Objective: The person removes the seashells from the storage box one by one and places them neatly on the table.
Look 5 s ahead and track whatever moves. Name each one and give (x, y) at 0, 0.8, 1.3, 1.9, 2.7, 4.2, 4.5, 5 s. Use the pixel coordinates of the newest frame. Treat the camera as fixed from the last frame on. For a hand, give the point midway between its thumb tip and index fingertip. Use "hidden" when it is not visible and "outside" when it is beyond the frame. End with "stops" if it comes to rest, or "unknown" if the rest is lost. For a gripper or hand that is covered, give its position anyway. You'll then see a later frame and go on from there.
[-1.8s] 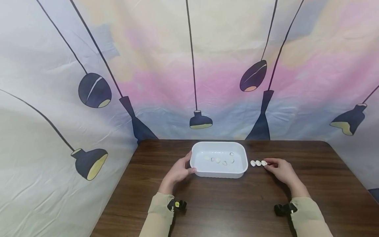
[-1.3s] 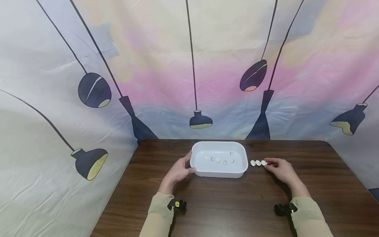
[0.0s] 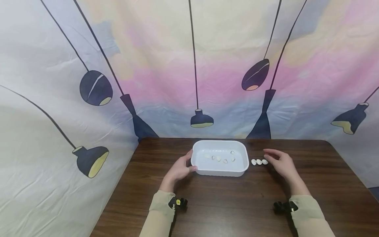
right hand: (260, 153) (210, 154) (206, 156) (204, 156) (204, 157) stops

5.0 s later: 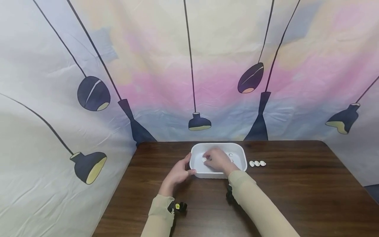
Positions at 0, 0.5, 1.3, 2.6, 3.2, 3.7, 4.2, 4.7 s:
small white seashell: (204, 159) (206, 153) (241, 150) (270, 161) stops
right hand: (199, 160) (200, 155) (237, 150) (265, 162) stops

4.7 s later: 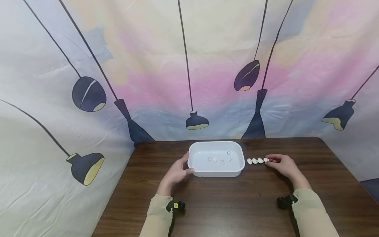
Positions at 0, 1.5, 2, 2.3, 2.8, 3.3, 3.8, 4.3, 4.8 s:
right hand: (262, 161) (264, 160) (266, 155) (258, 149) (237, 148) (217, 153) (213, 157) (212, 160) (211, 161)

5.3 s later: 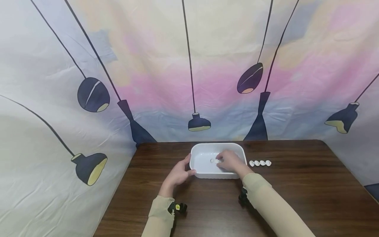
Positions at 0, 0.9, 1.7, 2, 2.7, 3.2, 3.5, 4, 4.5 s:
small white seashell: (217, 161) (217, 161) (217, 157) (223, 152) (233, 151) (247, 153) (260, 155) (275, 157) (275, 163)
right hand: (213, 163) (212, 163) (212, 158) (217, 153) (228, 152) (243, 154) (256, 155) (270, 158) (272, 162)

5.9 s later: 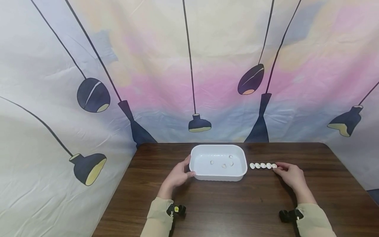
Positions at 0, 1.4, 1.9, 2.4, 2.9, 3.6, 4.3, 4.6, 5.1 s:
right hand: (273, 166) (272, 166) (274, 164) (276, 162) (255, 156) (219, 162) (220, 167) (219, 167) (217, 168)

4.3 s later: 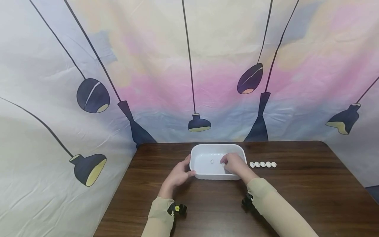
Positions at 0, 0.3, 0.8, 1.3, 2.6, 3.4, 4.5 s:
small white seashell: (224, 165) (223, 165) (222, 166) (222, 166) (221, 158) (246, 152) (281, 163)
right hand: (220, 166) (219, 166) (217, 168) (216, 167) (216, 159) (242, 153) (276, 165)

